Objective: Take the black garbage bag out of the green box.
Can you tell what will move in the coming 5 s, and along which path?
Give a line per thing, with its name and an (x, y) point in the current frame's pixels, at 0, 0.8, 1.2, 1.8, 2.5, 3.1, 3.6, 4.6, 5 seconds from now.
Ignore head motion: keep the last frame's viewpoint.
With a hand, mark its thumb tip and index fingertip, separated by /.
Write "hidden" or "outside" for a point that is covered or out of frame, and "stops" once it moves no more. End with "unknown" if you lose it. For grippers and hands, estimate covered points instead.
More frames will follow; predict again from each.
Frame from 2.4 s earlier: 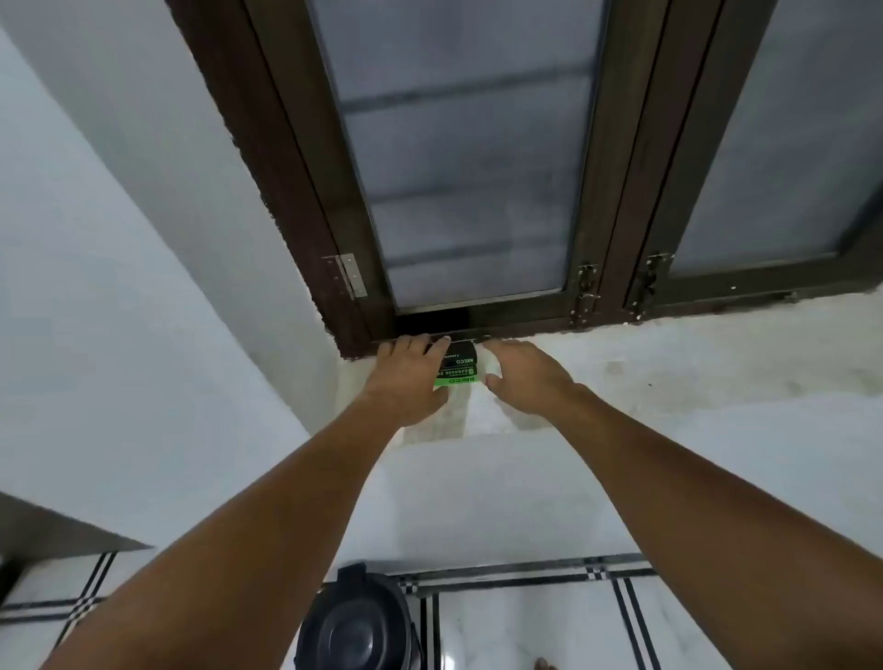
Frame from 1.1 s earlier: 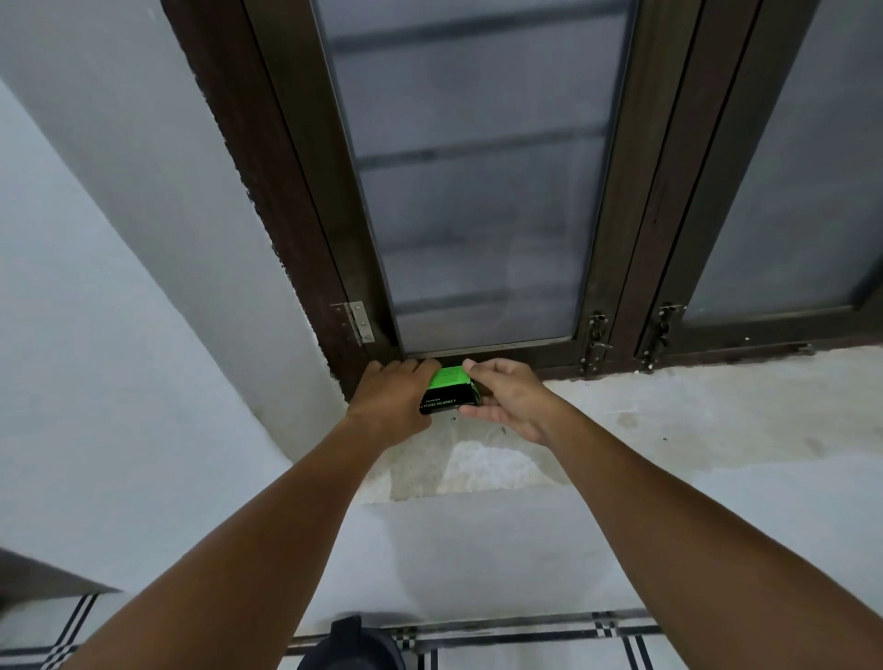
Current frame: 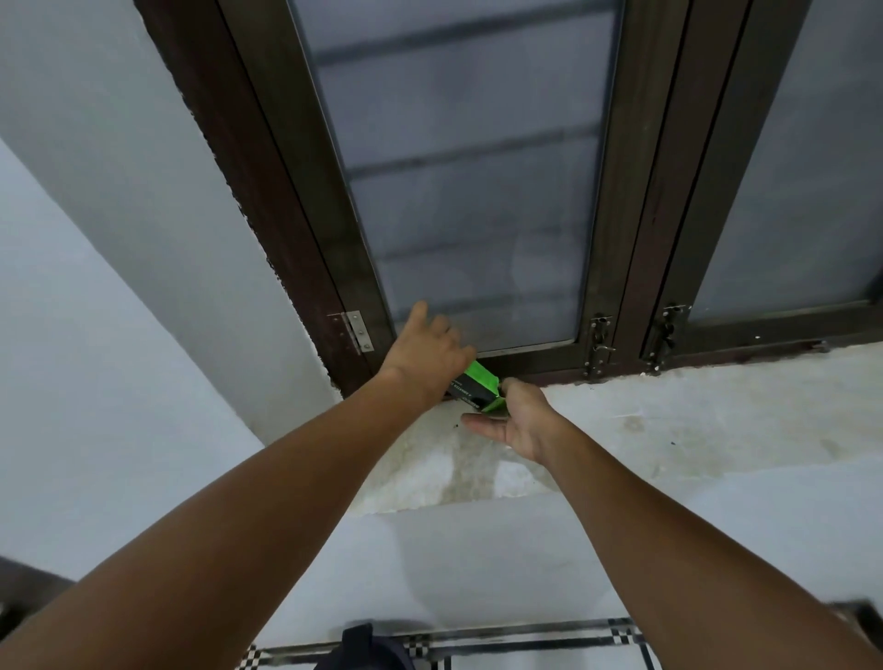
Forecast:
green and black box: (466, 380) (426, 407) (421, 425) (385, 449) stops
roll of black garbage bags: hidden (512, 402) (478, 377) (449, 378) (421, 392) (402, 400) (412, 398) (413, 400) (422, 395)
left hand: (431, 374)/(458, 346) (411, 436)/(420, 383) (434, 432)/(430, 379) (459, 377)/(447, 370) (455, 392)/(446, 382) (430, 385)/(429, 380) (434, 388)/(434, 369) (439, 388)/(433, 366) (440, 380)/(443, 364)
right hand: (495, 389)/(476, 392) (541, 369)/(540, 390) (509, 351)/(509, 378) (459, 339)/(457, 367) (488, 353)/(479, 363) (471, 348)/(473, 365) (453, 348)/(451, 365) (458, 356)/(462, 373) (462, 387)/(468, 391)

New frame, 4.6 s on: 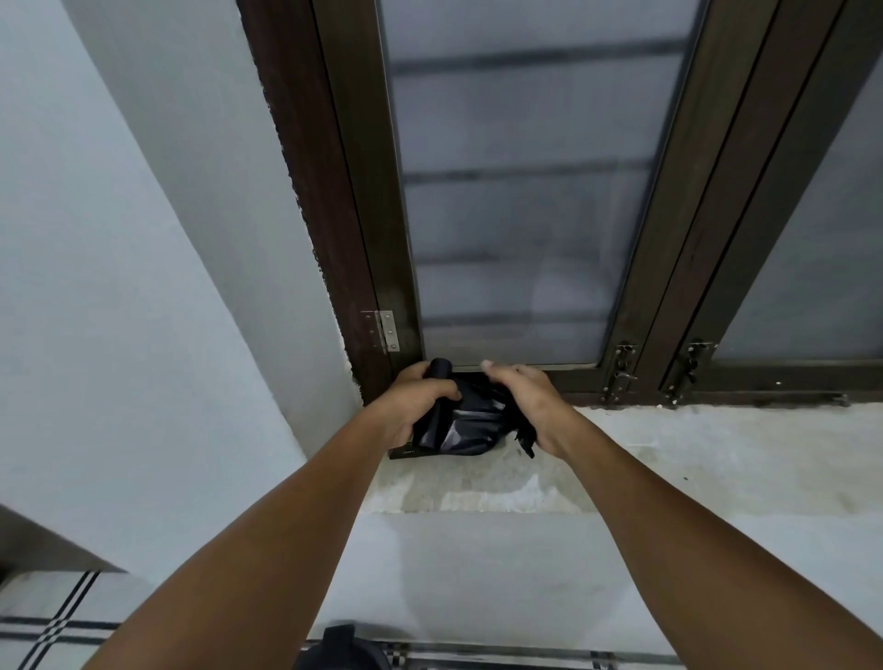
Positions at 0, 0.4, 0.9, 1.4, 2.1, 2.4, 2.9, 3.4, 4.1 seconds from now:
left hand: (462, 396)/(456, 373) (463, 388)/(466, 373) (461, 386)/(466, 378) (446, 374)/(452, 383) (443, 374)/(448, 378) (445, 369)/(450, 374) (467, 385)/(458, 375) (446, 371)/(453, 384) (467, 368)/(467, 384)
right hand: (483, 367)/(484, 384) (484, 398)/(490, 402) (509, 384)/(506, 378) (523, 381)/(506, 375) (492, 373)/(497, 389) (504, 392)/(512, 386) (474, 394)/(484, 399) (496, 396)/(489, 390) (496, 394)/(493, 383)

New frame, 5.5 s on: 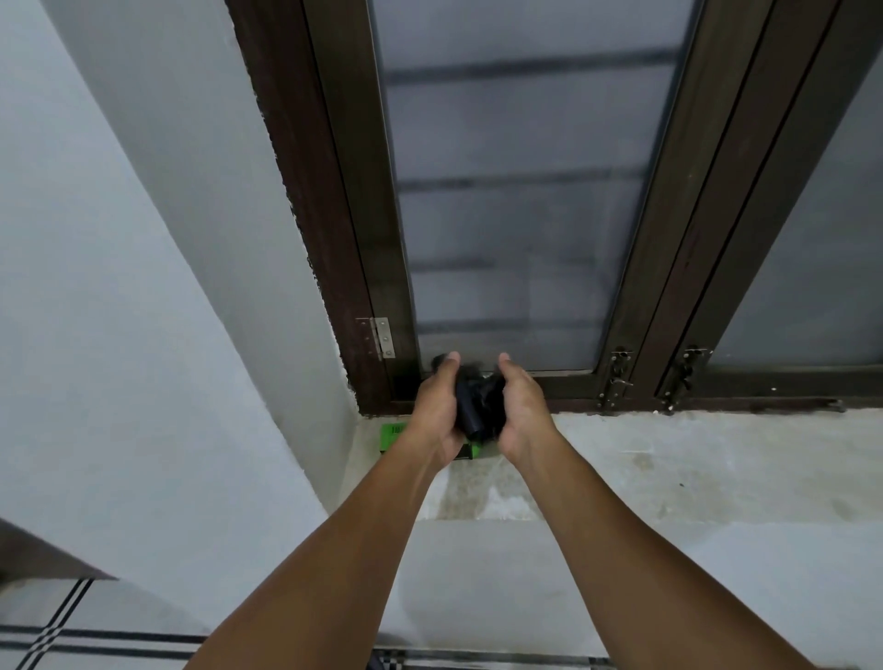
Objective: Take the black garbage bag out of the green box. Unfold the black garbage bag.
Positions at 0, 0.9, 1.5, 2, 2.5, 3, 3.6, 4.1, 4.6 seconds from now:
green and black box: (407, 441) (407, 441) (407, 441) (407, 441) (438, 437) (441, 423) (447, 398) (445, 396) (443, 405)
roll of black garbage bags: (464, 401) (435, 393) (443, 419) (466, 413) (492, 410) (494, 408) hidden hidden hidden
black garbage bag: (493, 401) (496, 448) (539, 452) (561, 440) stops
left hand: (455, 353)/(476, 370) (450, 345)/(447, 364) (460, 378)/(452, 390) (471, 383)/(454, 389) (443, 451)/(426, 414) (440, 445)/(433, 406) (461, 426)/(440, 396) (455, 421)/(437, 392) (447, 429)/(432, 395)
right hand: (500, 356)/(482, 366) (452, 402)/(453, 412) (504, 414)/(513, 414) (493, 382)/(502, 387) (502, 402)/(501, 394) (503, 394)/(499, 396) (487, 382)/(491, 358) (472, 364)/(477, 366) (479, 377)/(486, 382)

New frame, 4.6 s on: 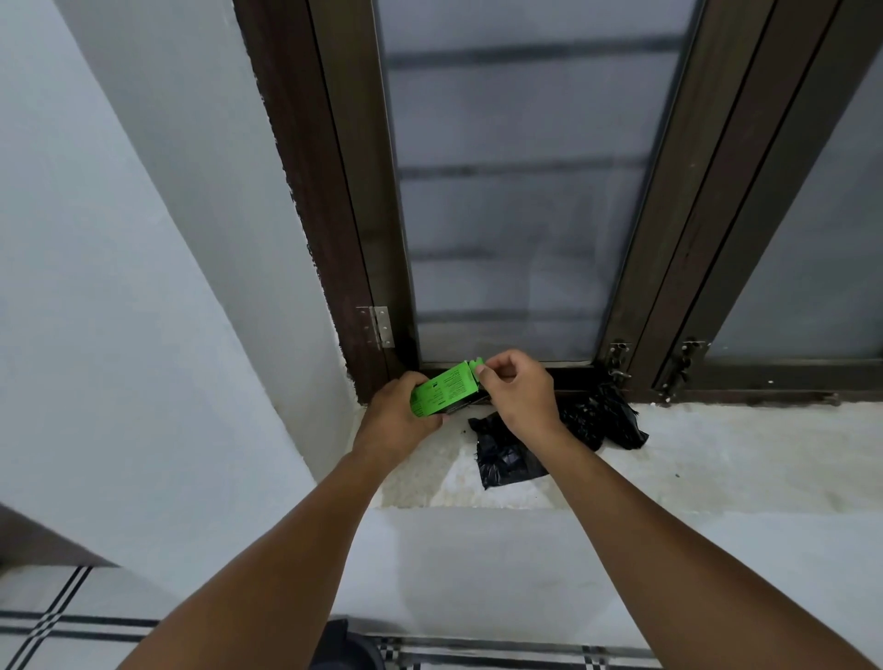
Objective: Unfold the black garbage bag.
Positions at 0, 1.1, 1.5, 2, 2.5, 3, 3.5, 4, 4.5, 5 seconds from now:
green and black box: (441, 392) (430, 423) (432, 423) (418, 433) stops
black garbage bag: (561, 430) (561, 430) (561, 430) (556, 426) (539, 411) (494, 605) hidden hidden hidden hidden
left hand: (445, 418)/(431, 385) (426, 437)/(422, 397) (436, 433)/(420, 395) (483, 420)/(479, 400) (515, 392)/(514, 413) (481, 449)/(494, 452) (318, 639)/(367, 655) outside outside outside
right hand: (478, 367)/(485, 371) (471, 415)/(470, 434) (474, 422)/(469, 428) (522, 439)/(544, 413) (556, 423)/(557, 432) (547, 472)/(567, 447) outside outside outside outside

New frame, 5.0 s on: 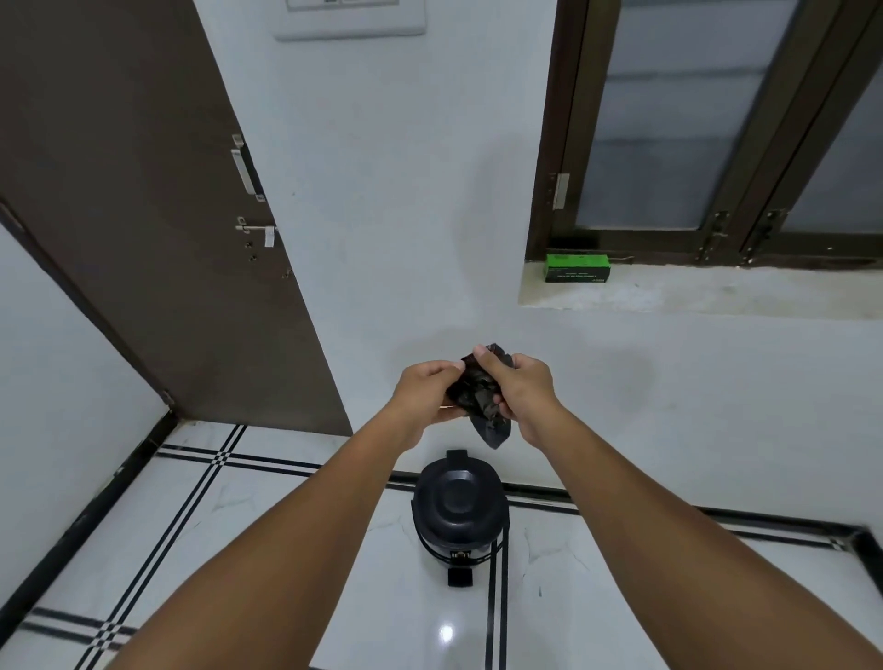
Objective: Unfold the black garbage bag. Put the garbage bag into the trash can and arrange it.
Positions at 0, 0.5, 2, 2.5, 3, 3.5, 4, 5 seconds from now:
black garbage bag: (481, 392) (490, 378) (493, 463) (470, 438) (430, 436) (432, 451) (423, 454) (434, 458)
left hand: (460, 364)/(468, 374) (456, 356)/(466, 363) (419, 392)/(428, 397) (388, 417)/(401, 387) (406, 406)/(385, 390) (384, 454)/(377, 407) (381, 458)/(380, 413) (394, 454)/(407, 439)
right hand: (475, 345)/(489, 372) (513, 366)/(535, 355) (510, 406)/(486, 412) (537, 433)/(520, 383) (453, 436)/(478, 411) (467, 460)/(480, 419) (455, 461)/(473, 423) (456, 446)/(479, 433)

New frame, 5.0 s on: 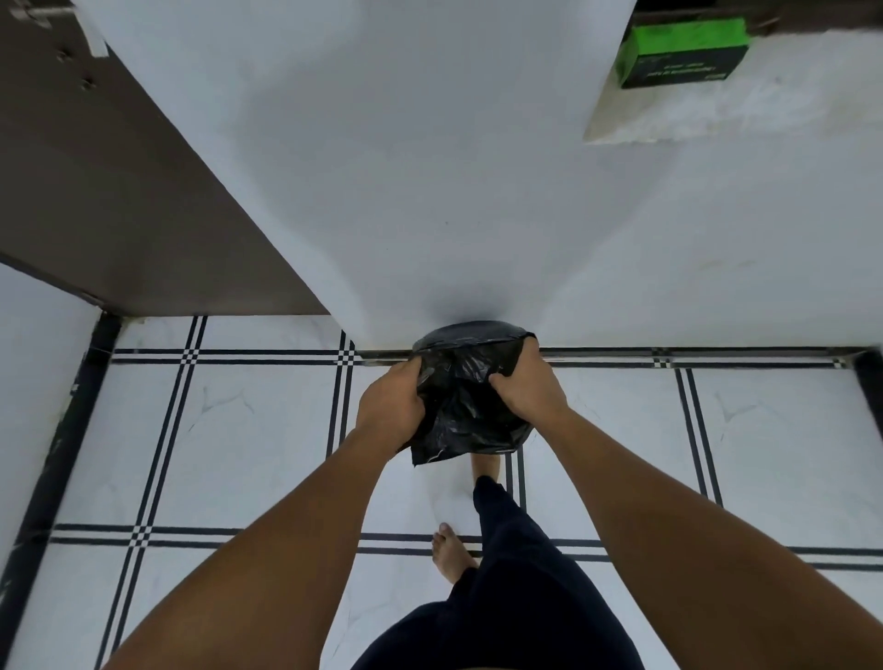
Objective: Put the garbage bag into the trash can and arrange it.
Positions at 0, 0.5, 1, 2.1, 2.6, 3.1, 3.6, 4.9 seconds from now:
black garbage bag: (468, 398) (486, 417) (473, 404) (470, 416) (471, 406) (473, 388) stops
left hand: (409, 392)/(421, 367) (451, 431)/(452, 394) (437, 406)/(431, 374) (433, 417)/(434, 401) (423, 414)/(418, 384) (416, 375)/(419, 362) (425, 361)/(431, 365) (476, 405)/(455, 379)
right hand: (493, 374)/(520, 348) (515, 393)/(533, 360) (492, 402)/(511, 376) (510, 433)/(508, 402) (527, 406)/(523, 390) (521, 368)/(512, 359) (496, 338)/(501, 348) (480, 383)/(489, 362)

